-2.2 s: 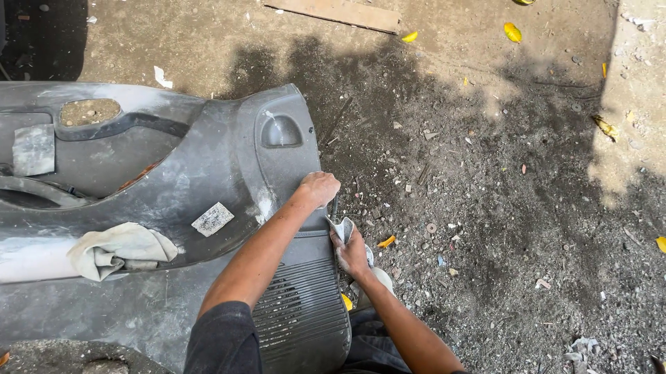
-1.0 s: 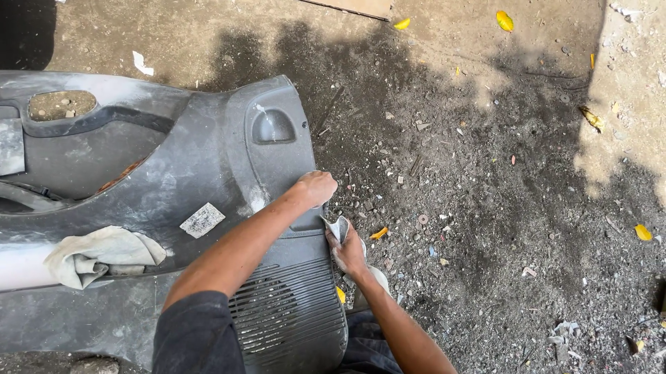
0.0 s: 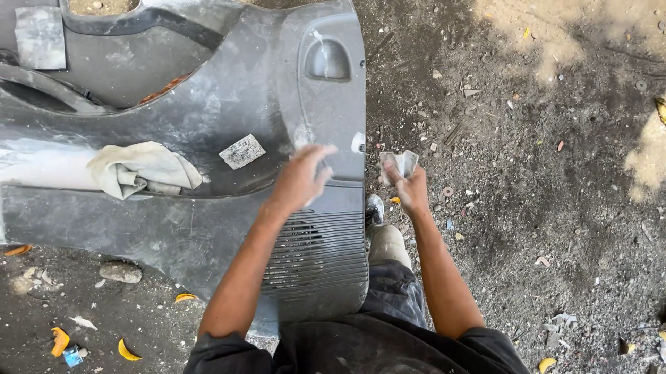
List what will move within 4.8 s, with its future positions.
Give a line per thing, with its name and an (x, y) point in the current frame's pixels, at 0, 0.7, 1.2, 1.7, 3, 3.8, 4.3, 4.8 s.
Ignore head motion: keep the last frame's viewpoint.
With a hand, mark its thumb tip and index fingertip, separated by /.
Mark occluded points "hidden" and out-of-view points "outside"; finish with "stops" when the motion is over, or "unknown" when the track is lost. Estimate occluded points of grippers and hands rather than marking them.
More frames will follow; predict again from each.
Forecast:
folded gray sandpaper sheet: (400, 164) (368, 144) (366, 141) (368, 146) (362, 146) (389, 150) (371, 141) (355, 148)
left hand: (331, 170)/(335, 150) (319, 142)/(297, 104) (318, 141)/(295, 101) (318, 140)/(296, 100) (319, 143)/(297, 104) (322, 138)/(303, 100) stops
right hand: (391, 164)/(388, 163) (353, 152)/(360, 144) (352, 146)/(362, 142) (352, 149)/(366, 142) (343, 151)/(358, 143) (379, 147)/(381, 149) (353, 142)/(365, 142) (359, 155)/(359, 145)

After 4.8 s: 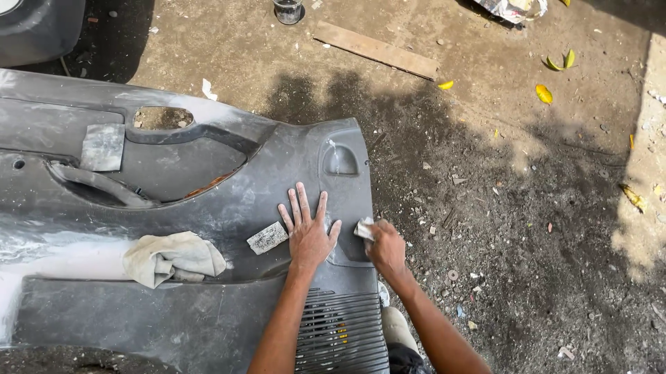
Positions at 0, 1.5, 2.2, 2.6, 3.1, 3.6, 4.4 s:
folded gray sandpaper sheet: (365, 230) (358, 216) (360, 226) (353, 215) (376, 248) (401, 226) (363, 237)
right hand: (369, 236)/(368, 227) (365, 230)/(362, 223) (363, 231)/(363, 221) (344, 221)/(353, 213) (382, 251)/(381, 232) (411, 237)/(405, 216) (350, 234)/(362, 231)

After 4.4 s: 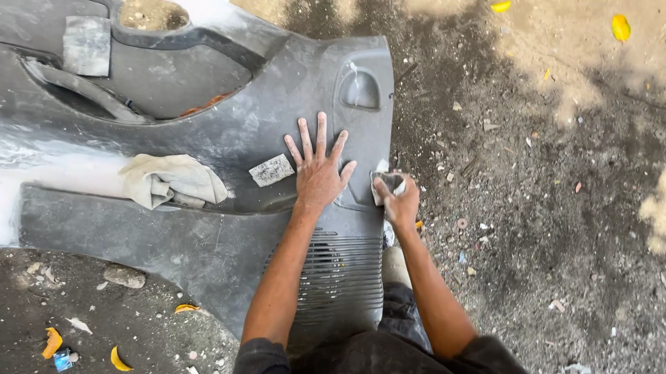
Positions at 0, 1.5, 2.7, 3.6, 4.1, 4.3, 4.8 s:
folded gray sandpaper sheet: (387, 185) (399, 170) (359, 181) (389, 178) (382, 180) (383, 168) (385, 158)
right hand: (373, 180)/(387, 178) (385, 171)/(392, 170) (350, 199)/(359, 164) (383, 170)/(384, 170) (373, 167)/(383, 164) (373, 164)/(381, 163) (372, 159)/(382, 158)

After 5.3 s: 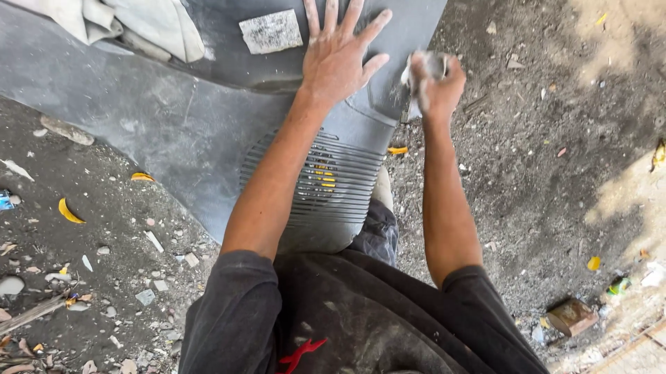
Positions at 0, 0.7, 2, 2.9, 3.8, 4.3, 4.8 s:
folded gray sandpaper sheet: (426, 71) (432, 81) (422, 73) (432, 79) (437, 71) (438, 76) (431, 81)
left hand: (386, 61)/(387, 14) (387, 59)/(389, 15) (381, 69)/(387, 24) (395, 64)/(400, 15) (400, 56)/(406, 5) (400, 57)/(405, 7) (397, 58)/(401, 8)
right hand: (414, 59)/(427, 63) (419, 65)/(429, 62) (411, 57)/(424, 56) (421, 67)/(438, 71) (429, 59)/(438, 63) (422, 67)/(428, 68) (417, 71)/(427, 70)

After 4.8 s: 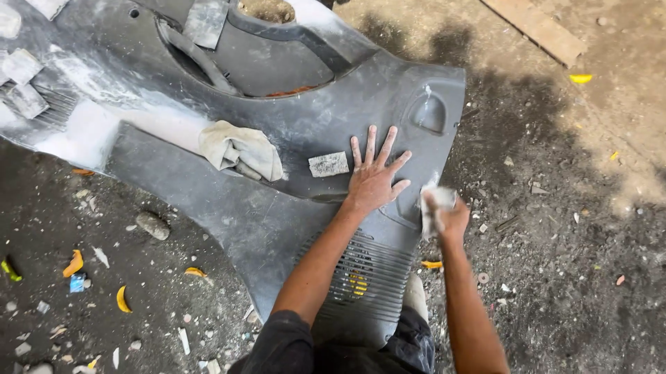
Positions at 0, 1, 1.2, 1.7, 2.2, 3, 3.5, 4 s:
folded gray sandpaper sheet: (437, 202) (437, 201) (443, 195) (442, 193) (441, 193) (441, 188) (433, 195) (441, 188)
right hand: (425, 194)/(434, 194) (423, 194)/(438, 194) (431, 188)/(440, 190) (427, 183)/(432, 187) (431, 184)/(438, 188) (428, 181)/(440, 185) (421, 188)/(435, 191) (432, 182)/(446, 183)

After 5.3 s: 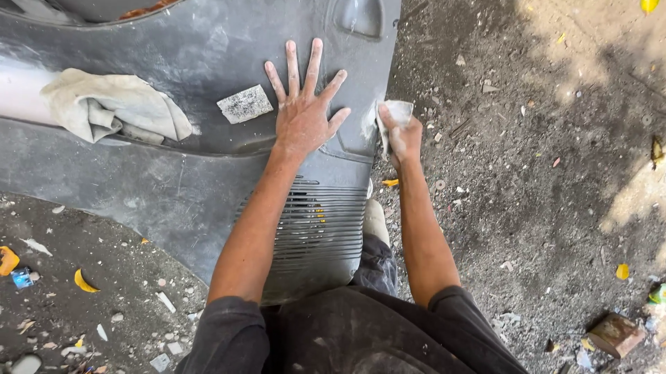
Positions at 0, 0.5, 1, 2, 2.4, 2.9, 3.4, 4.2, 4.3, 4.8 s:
folded gray sandpaper sheet: (395, 115) (393, 111) (412, 135) (401, 103) (401, 96) (406, 99) (405, 104) (405, 112) (408, 119) (423, 133)
left hand: (349, 114)/(346, 78) (351, 112)/(348, 74) (352, 113)/(347, 76) (358, 111)/(351, 69) (361, 112)/(356, 70) (358, 112)/(354, 72) (357, 114)/(351, 73) (365, 123)/(359, 84) (363, 134)/(354, 98) (324, 209)/(305, 176)
right hand: (383, 108)/(384, 111) (379, 106)/(377, 104) (401, 130)/(403, 129) (389, 99)/(385, 95) (391, 90)/(386, 85) (394, 95)/(390, 87) (396, 99)/(388, 93) (398, 106)/(388, 101) (403, 113)/(393, 104) (424, 123)/(428, 107)

